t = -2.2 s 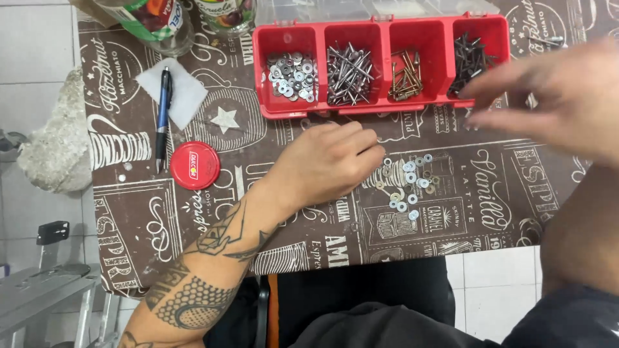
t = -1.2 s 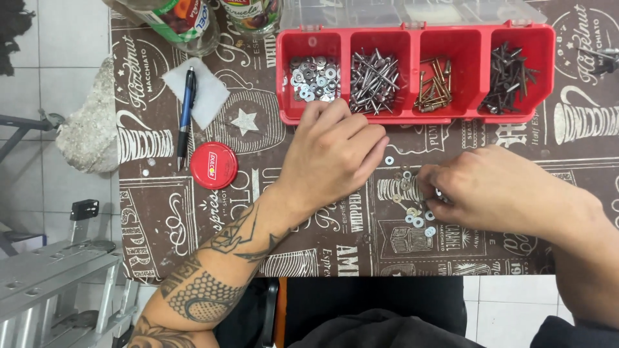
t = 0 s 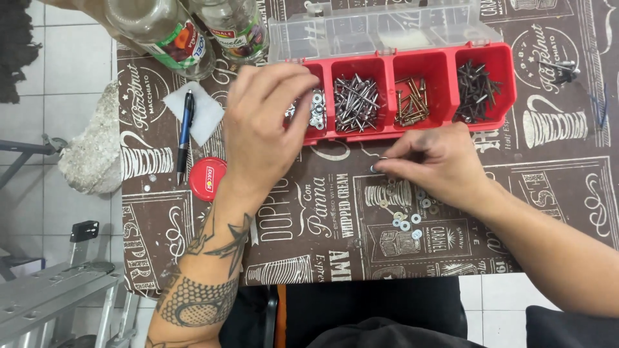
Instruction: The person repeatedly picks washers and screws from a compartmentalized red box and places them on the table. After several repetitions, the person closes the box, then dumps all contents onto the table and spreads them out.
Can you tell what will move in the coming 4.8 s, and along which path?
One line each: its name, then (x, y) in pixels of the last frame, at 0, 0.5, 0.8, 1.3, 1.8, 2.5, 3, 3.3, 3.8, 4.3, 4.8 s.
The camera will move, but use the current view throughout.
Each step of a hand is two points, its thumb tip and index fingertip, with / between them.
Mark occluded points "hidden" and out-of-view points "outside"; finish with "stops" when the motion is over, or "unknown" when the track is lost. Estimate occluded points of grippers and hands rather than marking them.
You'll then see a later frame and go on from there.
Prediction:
small silver washer: (374, 168) (374, 168) (374, 168) (374, 168) (374, 168) (396, 163) hidden hidden hidden hidden hidden
left hand: (316, 97)/(320, 84) (366, 161)/(373, 148) (328, 99)/(329, 92) (312, 90)/(315, 86) (342, 110)/(348, 106) (389, 165)/(390, 155) (348, 128)/(357, 131) unknown
right hand: (378, 170)/(385, 164) (360, 173)/(374, 166) (385, 161)/(411, 131) (397, 141)/(416, 124) (406, 172)/(398, 158) (399, 169)/(397, 163) (412, 155)/(403, 150) (409, 186)/(399, 169) (404, 183)/(400, 170) (393, 172)/(393, 158) (401, 192)/(392, 179)

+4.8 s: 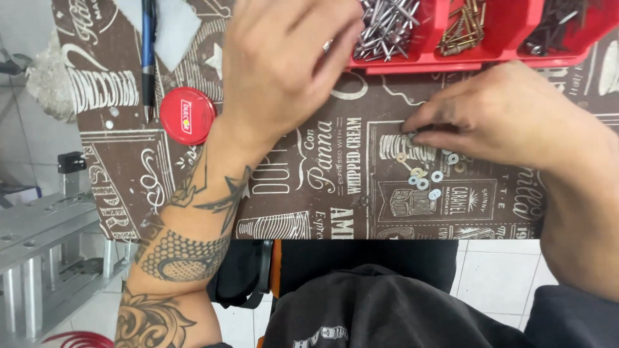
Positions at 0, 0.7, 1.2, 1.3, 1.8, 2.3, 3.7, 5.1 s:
small dull metal washer: (409, 136) (405, 114) hidden hidden hidden hidden hidden hidden
small brass washer: (400, 157) (400, 157) (400, 157) (400, 157) (400, 157) (400, 157) hidden (399, 117)
left hand: (368, 32)/(363, 39) (408, 103)/(405, 103) outside/(330, 1) (337, 2)/(337, 10) (385, 77)/(382, 75) (402, 119)/(413, 109) (335, 5)/(327, 16) (396, 116)/(401, 118)
right hand: (420, 146)/(411, 129) (402, 119)/(411, 109) (411, 148)/(413, 135) (415, 155)/(407, 138) (413, 154)/(409, 139) (412, 129)/(420, 124) (411, 180)/(408, 168) (397, 125)/(409, 120)

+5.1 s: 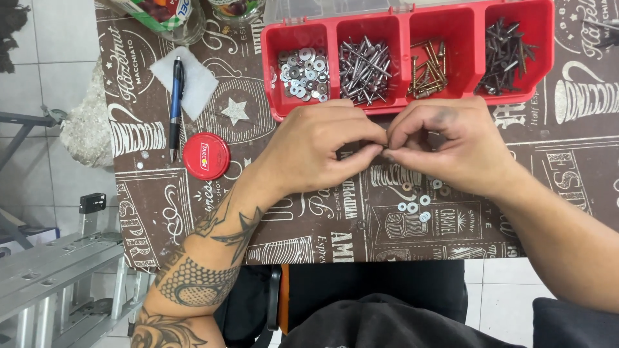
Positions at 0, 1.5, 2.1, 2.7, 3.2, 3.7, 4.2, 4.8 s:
small brass washer: hidden (405, 191) (392, 159) (385, 145) hidden hidden hidden hidden
left hand: (380, 148)/(384, 149) (350, 93)/(345, 99) (387, 164)/(389, 158) (380, 142)/(386, 139) (314, 66)/(317, 70) (349, 93)/(347, 89) (383, 143)/(380, 132) (390, 142)/(383, 137)
right hand: (383, 155)/(392, 150) (411, 193)/(409, 189) (396, 160)/(399, 150) (392, 163)/(393, 159) (393, 181)/(390, 175) (389, 170)/(391, 162) (389, 140)/(389, 138) (391, 138)/(380, 141)

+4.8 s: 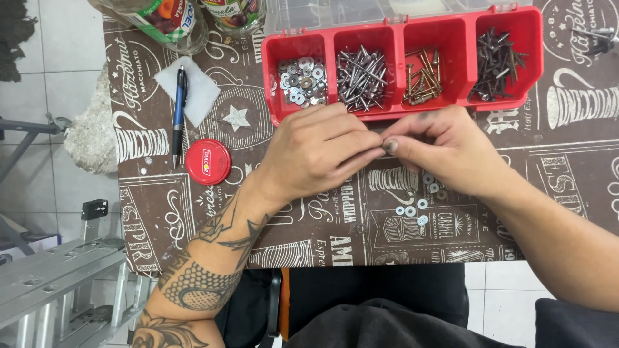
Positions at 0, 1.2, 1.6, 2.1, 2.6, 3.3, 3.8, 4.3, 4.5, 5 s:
small silver washer: (399, 211) (399, 211) (399, 211) (399, 211) (404, 205) (387, 151) (380, 150) (378, 148) (368, 139) hidden
left hand: (385, 148)/(378, 143) (319, 73)/(320, 72) (333, 83)/(334, 80) (327, 83)/(335, 82) (333, 88)/(339, 87) (390, 159)/(380, 150) (387, 152)/(381, 143) (384, 146)/(381, 132) (379, 140)/(376, 128) (305, 70)/(303, 70)
right hand: (387, 143)/(377, 147) (394, 213)/(395, 209) (405, 207)/(396, 194) (421, 200)/(419, 197) (415, 218)/(410, 206) (390, 156)/(393, 150) (390, 152)/(383, 145) (388, 150)/(379, 143) (395, 142)/(388, 137) (409, 178)/(426, 174)

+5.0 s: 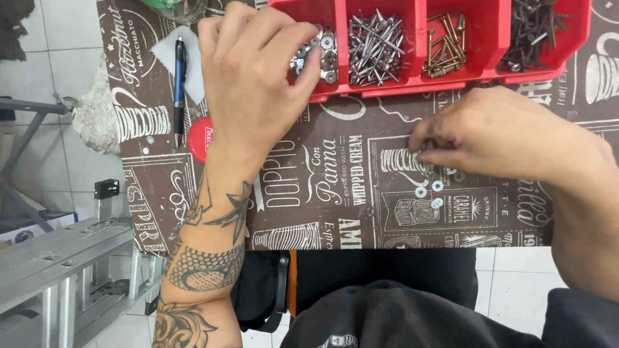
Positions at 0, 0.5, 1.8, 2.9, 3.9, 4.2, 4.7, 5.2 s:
small silver washer: (437, 186) (437, 186) (437, 186) (437, 186) (437, 186) (437, 186) (437, 186) (424, 168)
left hand: (313, 38)/(311, 38) (355, 73)/(353, 78) (304, 33)/(298, 43) (395, 132)/(394, 130) (319, 48)/(327, 48) (371, 99)/(375, 89) (335, 55)/(334, 52) (348, 64)/(344, 66)
right hand: (424, 159)/(442, 155) (431, 176)/(459, 177) (471, 145)/(474, 142) (438, 151)/(438, 152) (405, 131)/(408, 117) (404, 126)/(407, 117) (436, 192)/(443, 187) (442, 186)/(462, 188)

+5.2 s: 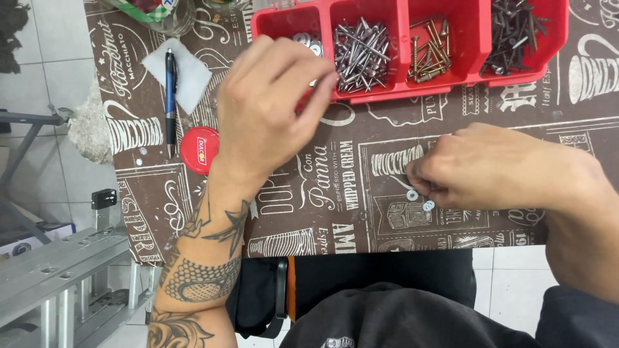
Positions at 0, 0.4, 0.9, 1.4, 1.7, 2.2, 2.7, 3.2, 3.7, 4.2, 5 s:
small silver washer: (415, 172) (405, 157) hidden hidden hidden hidden hidden hidden hidden hidden hidden
small silver washer: (412, 195) (412, 195) (412, 195) (416, 195) (408, 183) (390, 156) hidden hidden hidden hidden hidden
left hand: (335, 72)/(331, 75) (402, 153)/(389, 148) (354, 109)/(357, 117) (288, 47)/(287, 57) (370, 115)/(369, 117) (387, 159)/(388, 156) (326, 82)/(322, 95) (314, 54)/(305, 71) (365, 101)/(355, 106) (394, 149)/(396, 142) (319, 66)/(324, 73)
right hand: (435, 188)/(454, 190) (415, 163)/(456, 169) (426, 196)/(417, 182) (423, 200)/(441, 196) (404, 186)/(422, 189) (391, 162)/(400, 156) (405, 154)/(404, 142) (463, 168)/(464, 161) (439, 171)/(448, 169) (397, 150)/(404, 135) (425, 165)/(440, 173)

